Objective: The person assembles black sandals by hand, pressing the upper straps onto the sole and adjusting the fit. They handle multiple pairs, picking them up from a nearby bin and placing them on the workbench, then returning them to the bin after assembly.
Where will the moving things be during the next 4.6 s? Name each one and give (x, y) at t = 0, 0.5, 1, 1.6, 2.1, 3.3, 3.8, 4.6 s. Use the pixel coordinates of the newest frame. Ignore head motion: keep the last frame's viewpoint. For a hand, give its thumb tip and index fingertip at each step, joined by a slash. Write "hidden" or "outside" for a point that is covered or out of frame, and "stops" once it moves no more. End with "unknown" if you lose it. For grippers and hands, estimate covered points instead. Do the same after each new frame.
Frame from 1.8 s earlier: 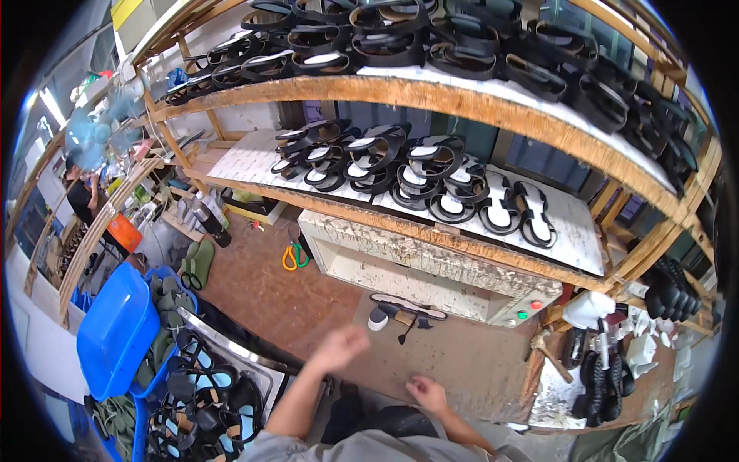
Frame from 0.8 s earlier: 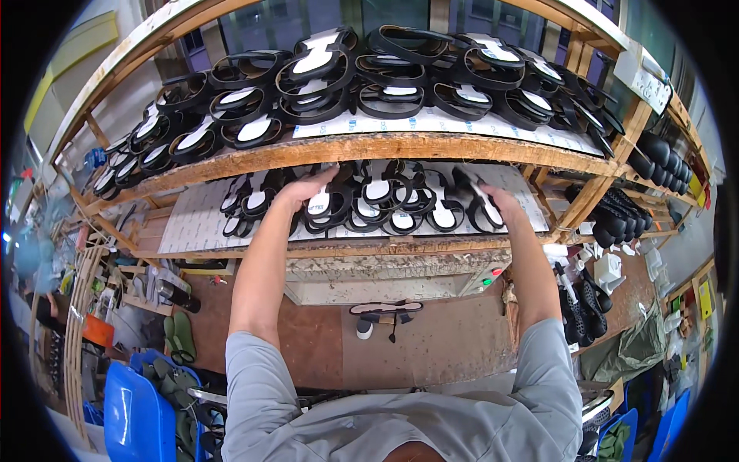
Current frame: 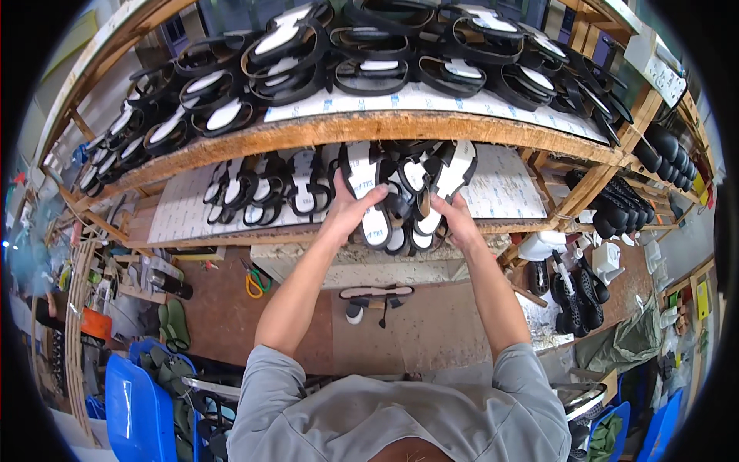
bunch of black sandal uppers with white undersides: (406, 194) (311, 311) (266, 316) (277, 343) stops
bunch of black sandal uppers with white undersides: (263, 191) (263, 191) (263, 191) (263, 191) (253, 190) (247, 299) (237, 306) (237, 306)
black sandal upper with light blue insole: hidden hidden hidden hidden hidden (296, 296) (336, 345) (384, 348)
left hand: (383, 187)/(342, 172) (305, 359)/(259, 324) (251, 333)/(227, 308) (243, 317)/(223, 309) (219, 162)/(223, 175) (251, 301)/(218, 300) (256, 318)/(234, 300) (360, 320)/(355, 313)
right hand: (431, 197)/(431, 187) (348, 349)/(341, 325) (288, 333)/(293, 322) (311, 344)/(329, 325) (289, 152)/(315, 154) (289, 319)/(286, 308) (347, 353)/(338, 345) (410, 364)/(408, 360)

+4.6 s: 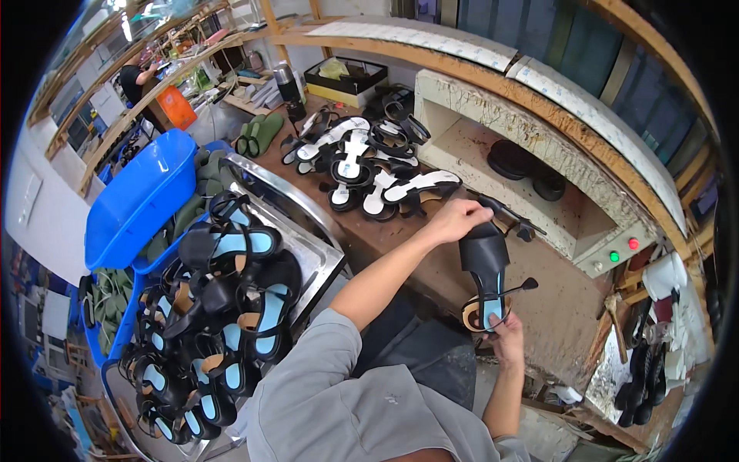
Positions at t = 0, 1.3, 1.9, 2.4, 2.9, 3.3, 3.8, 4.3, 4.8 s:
black sandal upper with light blue insole: (510, 217) (510, 217) (511, 199) (443, 348) (425, 353) (427, 348) (420, 349) (446, 336) (538, 365)
black sandal upper with light blue insole: (486, 266) (533, 288) (568, 284) (519, 225) (503, 221) stops
black platform sole with round heel: (522, 173) (522, 173) (522, 173) (522, 173) (522, 173) (519, 170) (499, 220) (487, 291) (488, 282)
left hand: (481, 216)/(476, 209) (394, 146)/(375, 129) (484, 174)/(486, 170) (444, 314)/(447, 302) (423, 318)/(431, 310) (425, 317)/(434, 311) (415, 317)/(426, 306) (440, 283)/(453, 271) (452, 258)/(442, 246)
right hand: (492, 314)/(491, 309) (527, 321)/(525, 317) (563, 319)/(561, 315) (540, 246)/(539, 235) (543, 232)/(546, 213) (531, 183)/(552, 157) (524, 252)/(543, 226) (457, 352)/(447, 342) (545, 368)/(530, 351)

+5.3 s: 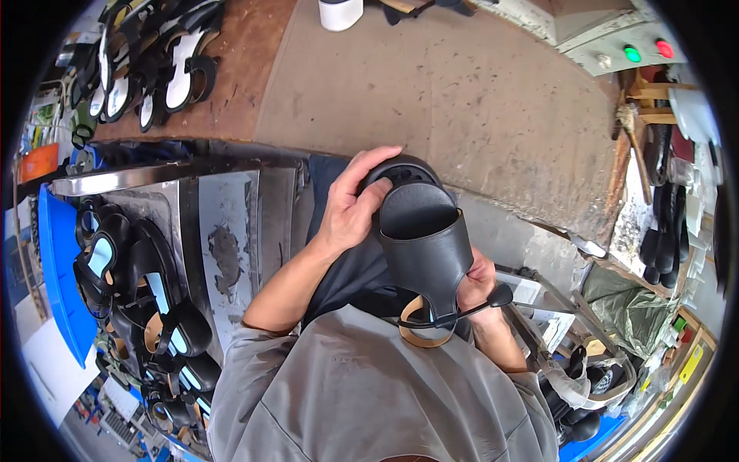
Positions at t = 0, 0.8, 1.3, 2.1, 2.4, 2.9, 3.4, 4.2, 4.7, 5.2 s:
black sandal upper with light blue insole: (425, 248) (429, 271) (430, 281) (405, 293) (394, 297) (394, 307) (458, 280) (434, 319) (393, 321) (428, 312)
black platform sole with round heel: (402, 179) (408, 203) (413, 212) (409, 221) (409, 231) (421, 246) (443, 229) (428, 273) (368, 273) (378, 267)
left hand: (383, 182)/(394, 151) (406, 225)/(401, 169) (409, 232)/(409, 176) (419, 242)/(422, 189) (420, 253)/(425, 202) (417, 261)/(435, 223) (446, 308)/(453, 221) (432, 311)/(425, 249) (335, 336)/(322, 305) (297, 226)/(399, 200)
right hand: (447, 262)/(435, 246) (441, 274)/(436, 261) (439, 279)/(435, 264) (432, 285)/(428, 269) (430, 288)/(425, 272) (428, 298)/(420, 278) (469, 287)/(464, 262) (439, 322)/(440, 291) (446, 339)/(435, 308) (415, 318)/(411, 286)

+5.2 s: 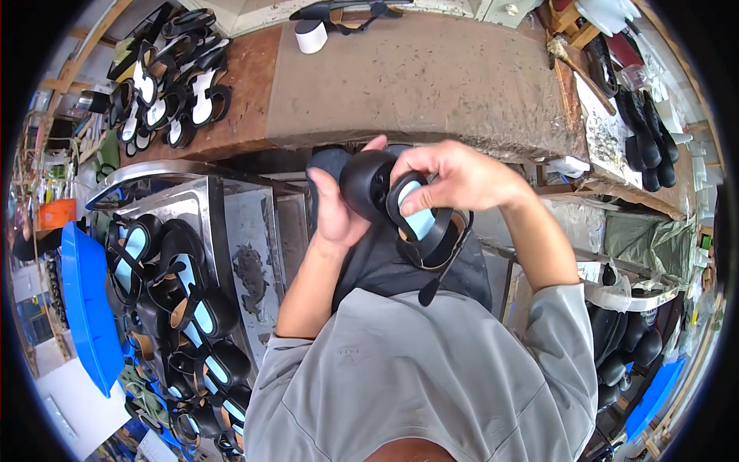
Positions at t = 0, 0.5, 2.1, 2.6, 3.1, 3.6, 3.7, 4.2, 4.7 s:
black sandal upper with light blue insole: (425, 222) (410, 233) (428, 244) (414, 228) (400, 223) (370, 252) (374, 255) (394, 256) (443, 237)
black platform sole with round heel: (369, 187) (366, 214) (407, 191) (384, 176) (370, 176) (367, 186) (367, 191) (377, 181) (428, 180)
left hand: (303, 169)/(378, 146) (330, 201)/(373, 177) (414, 252)/(405, 136) (386, 196)/(372, 140) (378, 224)/(342, 150) (360, 245)/(343, 159) (369, 248)/(344, 159) (390, 240)/(387, 186) (402, 259)/(399, 182)
right hand: (407, 209)/(397, 188) (402, 260)/(421, 202) (446, 253)/(422, 162) (421, 199)/(405, 145) (403, 192)/(389, 143) (409, 190)/(365, 149) (410, 205)/(363, 154) (398, 204)/(374, 176) (484, 161)/(450, 106)

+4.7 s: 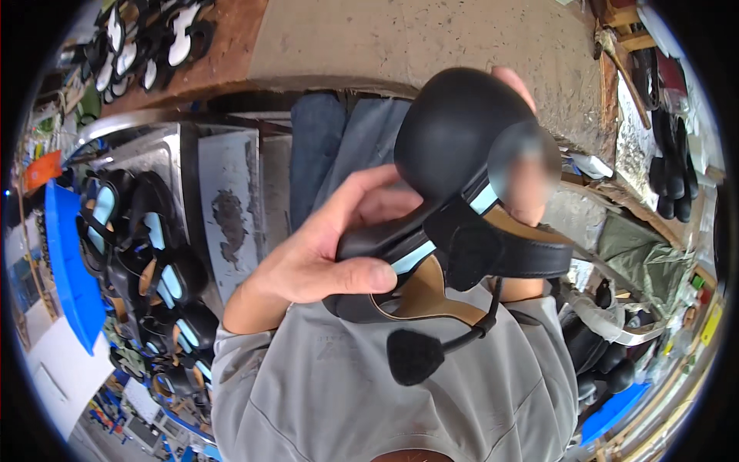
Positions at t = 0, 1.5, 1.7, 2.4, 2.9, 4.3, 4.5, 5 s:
black sandal upper with light blue insole: (450, 243) (408, 277) (410, 278) (304, 213) (284, 232) (311, 197) (392, 205) (413, 235)
black platform sole with round heel: (445, 162) (395, 187) (398, 187) (368, 153) (355, 177) (372, 124) (358, 134) (375, 163)
left hand: (392, 267)/(405, 152) (383, 277)/(372, 240) (392, 276)/(373, 246) (311, 216)/(335, 186) (302, 270)/(330, 210) (348, 255)/(324, 165) (375, 235)/(364, 194) (366, 210)/(412, 135)
right hand: (530, 161)/(490, 69) (421, 263)/(377, 106) (417, 272)/(382, 112) (462, 50)/(415, 37) (353, 241)/(331, 245) (355, 207)/(353, 169) (454, 79)/(399, 37) (420, 211)/(383, 107)

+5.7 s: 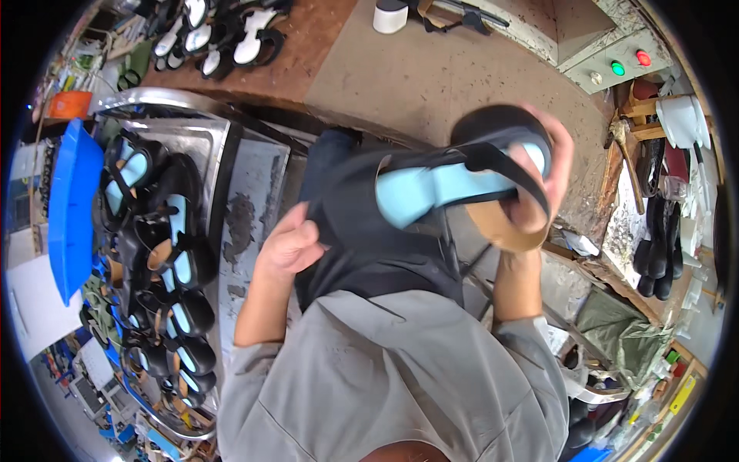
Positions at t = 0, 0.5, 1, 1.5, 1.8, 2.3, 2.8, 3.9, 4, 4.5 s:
black sandal upper with light blue insole: (421, 196) (348, 279) (354, 276) (365, 311) (380, 324) (410, 313) (420, 314) (426, 304) (430, 300) (401, 288)
black platform sole with round heel: (473, 136) (388, 277) (394, 270) (401, 246) (399, 233) (411, 211) (384, 277) (388, 297) (388, 303) (375, 254)
left hand: (317, 209)/(354, 182) (339, 277)/(340, 151) (371, 304)/(354, 169) (350, 240)/(342, 193) (377, 253)/(358, 211) (422, 246)/(407, 173) (360, 229)/(450, 215) (386, 258)/(449, 239) (389, 260)/(449, 247) (388, 310)/(406, 253)
right hand: (485, 172)/(516, 124) (402, 292)/(392, 283) (398, 296)/(390, 274) (415, 273)/(382, 270) (429, 267)/(432, 286) (443, 244)/(420, 218) (423, 268)/(416, 215) (432, 249)/(422, 182) (432, 247)/(425, 179) (415, 215)/(410, 160)

